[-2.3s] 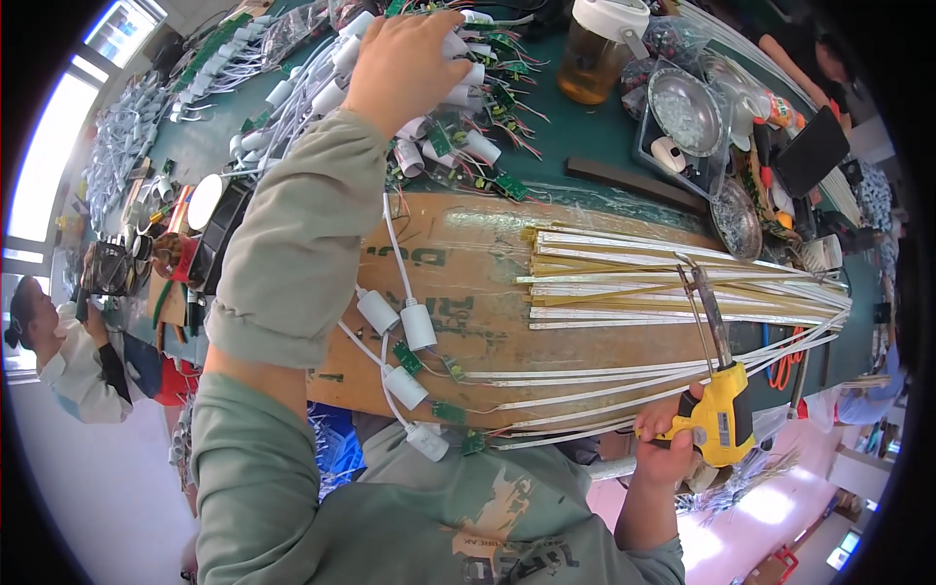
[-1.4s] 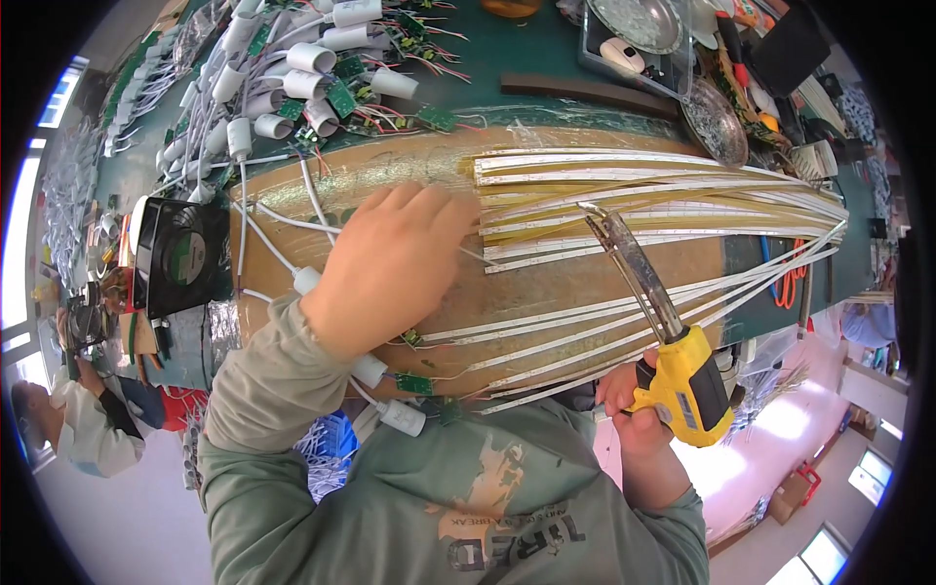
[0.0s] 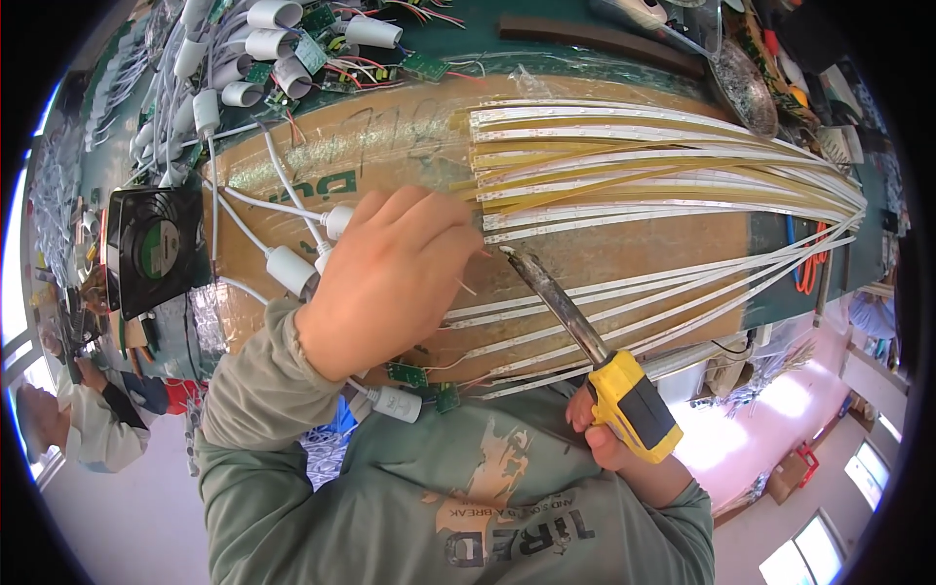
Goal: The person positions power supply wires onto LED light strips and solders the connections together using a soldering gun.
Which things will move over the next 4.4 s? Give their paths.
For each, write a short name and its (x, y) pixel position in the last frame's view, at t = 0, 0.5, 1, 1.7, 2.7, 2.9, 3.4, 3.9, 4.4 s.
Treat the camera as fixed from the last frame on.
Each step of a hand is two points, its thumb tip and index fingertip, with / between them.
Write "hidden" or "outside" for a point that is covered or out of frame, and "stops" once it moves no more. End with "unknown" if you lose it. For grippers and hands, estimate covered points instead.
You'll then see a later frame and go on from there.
yellow soldering gun: (614, 377) (613, 358) (612, 353) (622, 387) (615, 368) stops
right hand: (574, 428)/(577, 417) (574, 414)/(575, 409) (575, 410)/(575, 406) (580, 448)/(580, 410) (575, 427)/(582, 413) stops

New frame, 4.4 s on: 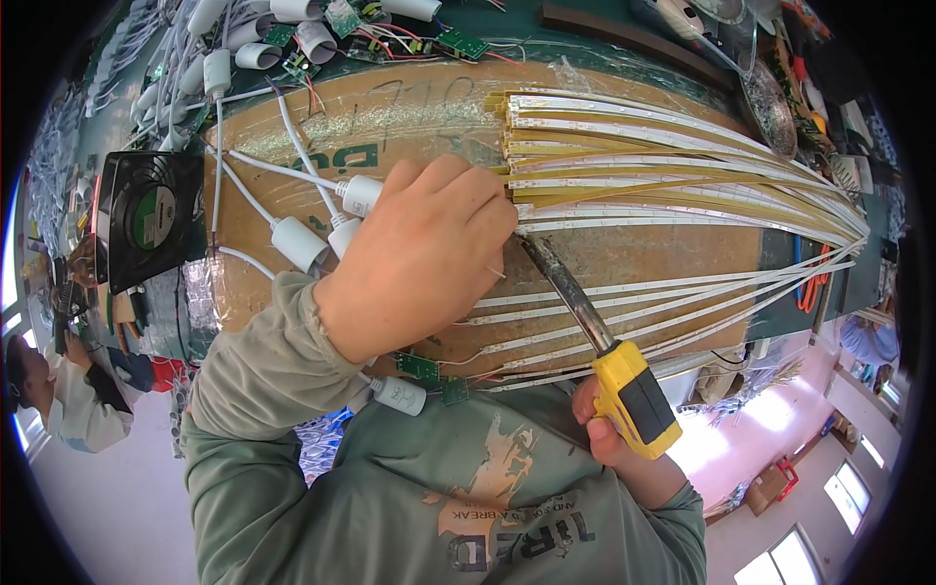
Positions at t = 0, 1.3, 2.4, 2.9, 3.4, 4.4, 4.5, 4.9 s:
yellow soldering gun: (619, 366) (640, 377) (639, 372) (633, 373) (621, 366) (621, 361) (634, 369) (756, 319)
right hand: (578, 421)/(580, 408) (598, 431)/(600, 406) (590, 429)/(597, 394) (584, 428)/(589, 403) (578, 423)/(582, 406) (579, 419)/(582, 405) (591, 425)/(590, 402) (709, 400)/(703, 308)

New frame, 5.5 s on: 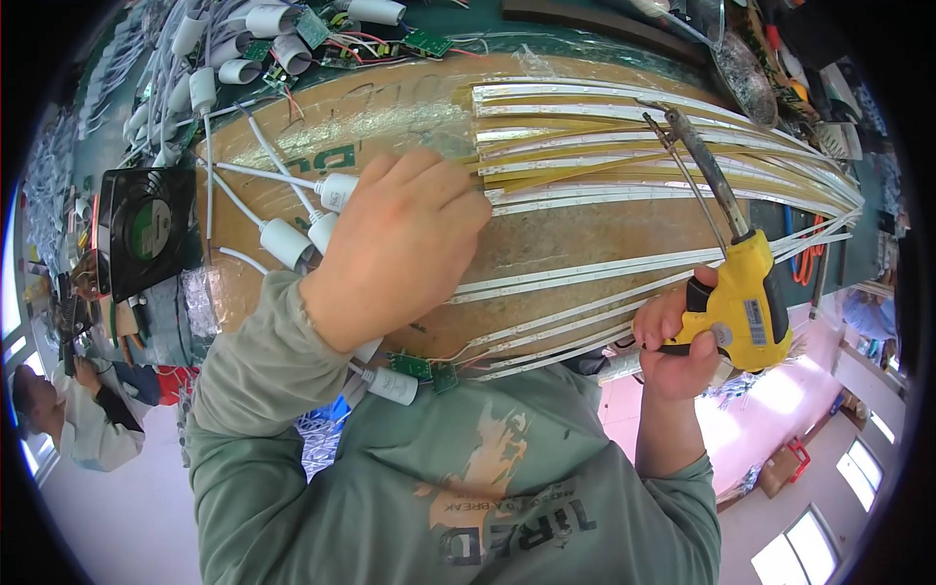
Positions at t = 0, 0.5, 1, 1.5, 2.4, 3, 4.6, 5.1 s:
yellow soldering gun: (746, 260) (746, 274) (741, 275) (736, 276) (733, 275) (736, 275) (768, 303) (775, 312)
power supply with white cap and cable: (338, 192) (339, 191) (329, 189) (375, 238) hidden hidden (374, 249) (374, 249)
white LED strip: (645, 193) (645, 193) (648, 194) (668, 266) (676, 269) stops
bunch of white and yellow LED strips: (646, 145) (646, 145) (646, 145) (646, 145) (660, 159) (658, 179) (662, 174) (670, 173)
left hand: (461, 230)/(472, 218) (466, 225)/(473, 215) (456, 227)/(465, 210) (450, 338)/(466, 310) (476, 206)/(492, 173) (484, 209)/(493, 184) (493, 249)/(489, 239) (496, 251)/(502, 234)
right hand: (715, 345)/(691, 260) (703, 354)/(692, 261) (699, 356)/(690, 263) (695, 357)/(688, 265) (689, 357)/(684, 265) (692, 356)/(687, 266) (712, 381)/(710, 283) (726, 391)/(723, 293)

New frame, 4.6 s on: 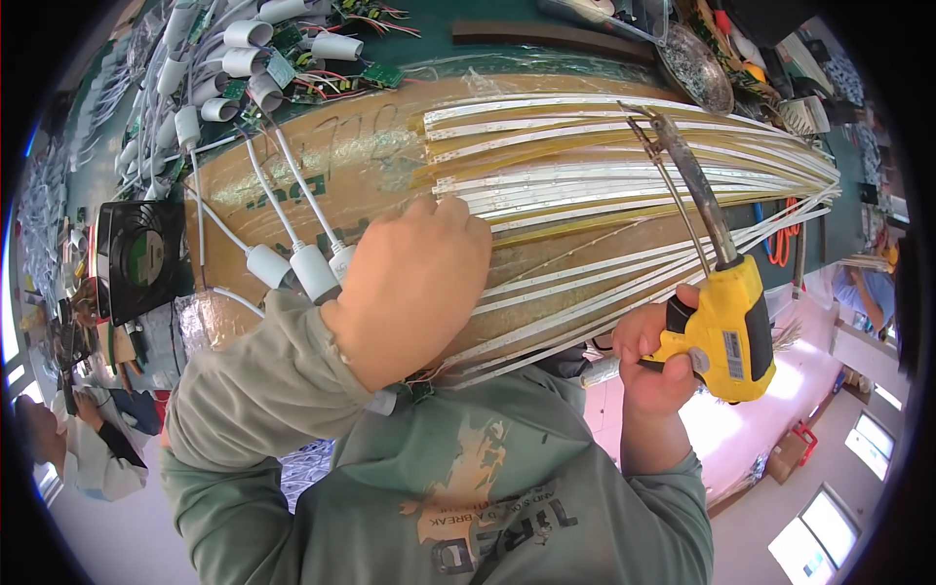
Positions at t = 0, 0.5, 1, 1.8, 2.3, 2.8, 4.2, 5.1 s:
yellow soldering gun: (733, 285) (742, 293) (726, 291) (707, 288) (705, 289) (703, 290) (701, 267) (701, 263)
power supply with white cap and cable: hidden hidden hidden hidden hidden hidden (202, 95) (279, 152)
white LED strip: hidden hidden (627, 221) (618, 226) (619, 225) (617, 234) (608, 239) (608, 239)
left hand: (458, 263)/(453, 253) (460, 264)/(464, 247) (445, 283)/(471, 248) (451, 235)/(448, 234) (437, 265)/(447, 242) (450, 319)/(474, 258) (208, 101)/(193, 83) (283, 163)/(308, 108)

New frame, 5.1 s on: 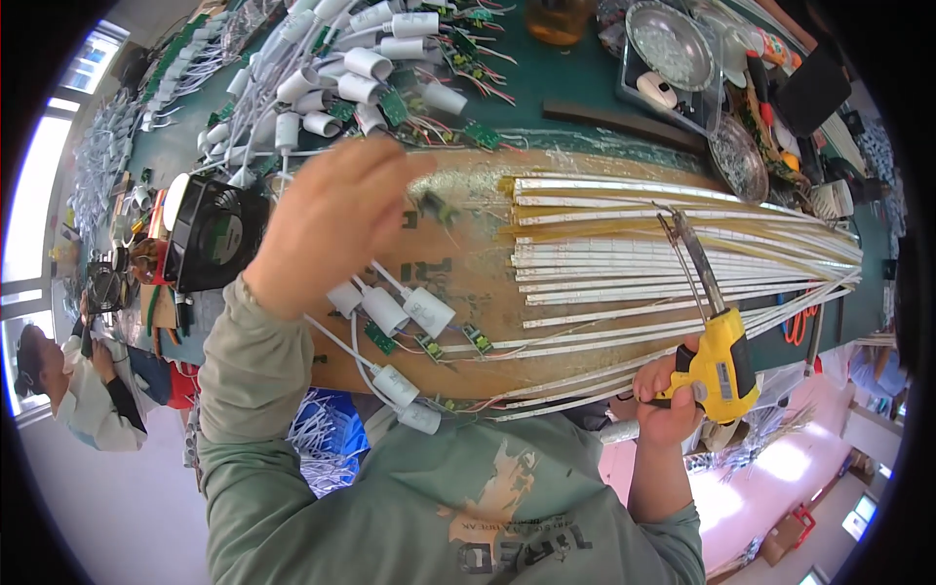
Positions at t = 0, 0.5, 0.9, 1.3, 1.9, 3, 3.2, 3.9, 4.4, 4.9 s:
yellow soldering gun: (722, 336) (727, 351) (708, 379) (666, 404) (619, 431) (617, 447) (616, 448) (619, 446) (614, 441) (616, 439)
power supply with white cap and cable: (388, 181) (383, 234) (381, 232) (402, 232) (419, 269) stops
left hand: (388, 192)/(422, 151) (447, 284)/(464, 279) (445, 291)/(461, 281) (470, 282)/(492, 271) (503, 327)/(513, 318) (504, 330)/(502, 324) (510, 328)/(507, 322) (507, 330)/(504, 324) (509, 324)/(507, 318) (510, 323)/(510, 317)
right hand: (685, 393)/(689, 331) (685, 412)/(692, 338) (660, 453)/(664, 372) (622, 463)/(617, 434) (577, 472)/(585, 466) (580, 484)/(585, 471) (579, 485)/(583, 472) (580, 482)/(584, 471) stops

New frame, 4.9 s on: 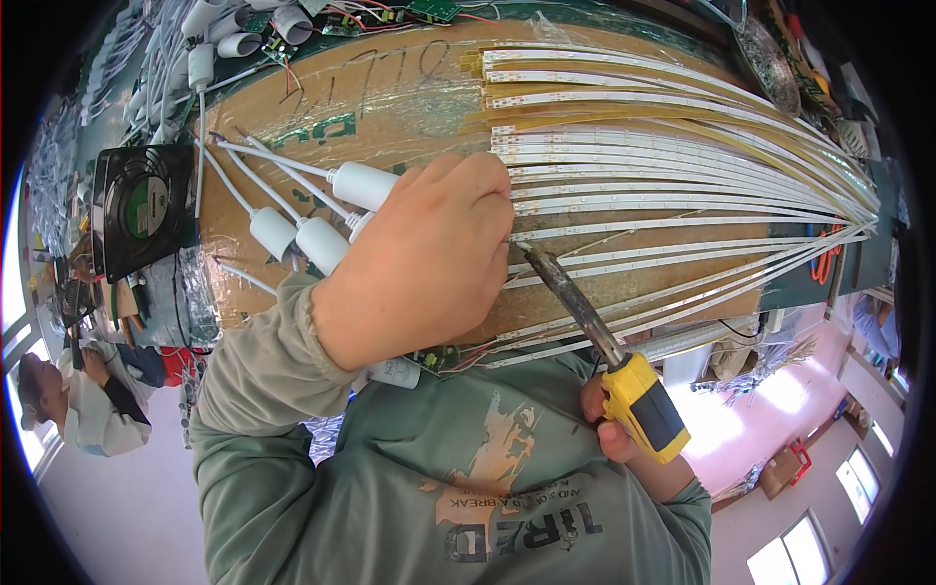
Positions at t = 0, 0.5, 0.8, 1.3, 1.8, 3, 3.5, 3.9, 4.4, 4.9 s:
yellow soldering gun: (629, 377) (624, 369) (625, 369) (666, 377) (862, 250) (663, 351) (655, 370) (642, 374) stops
right hand: (583, 424)/(592, 417) (587, 419)/(595, 414) (587, 417)/(596, 414) (625, 430)/(617, 407) (817, 275)/(833, 240) (631, 438)/(626, 354) (616, 445)/(619, 365) (604, 427)/(604, 410) (594, 423)/(597, 415) (596, 421)/(598, 414)

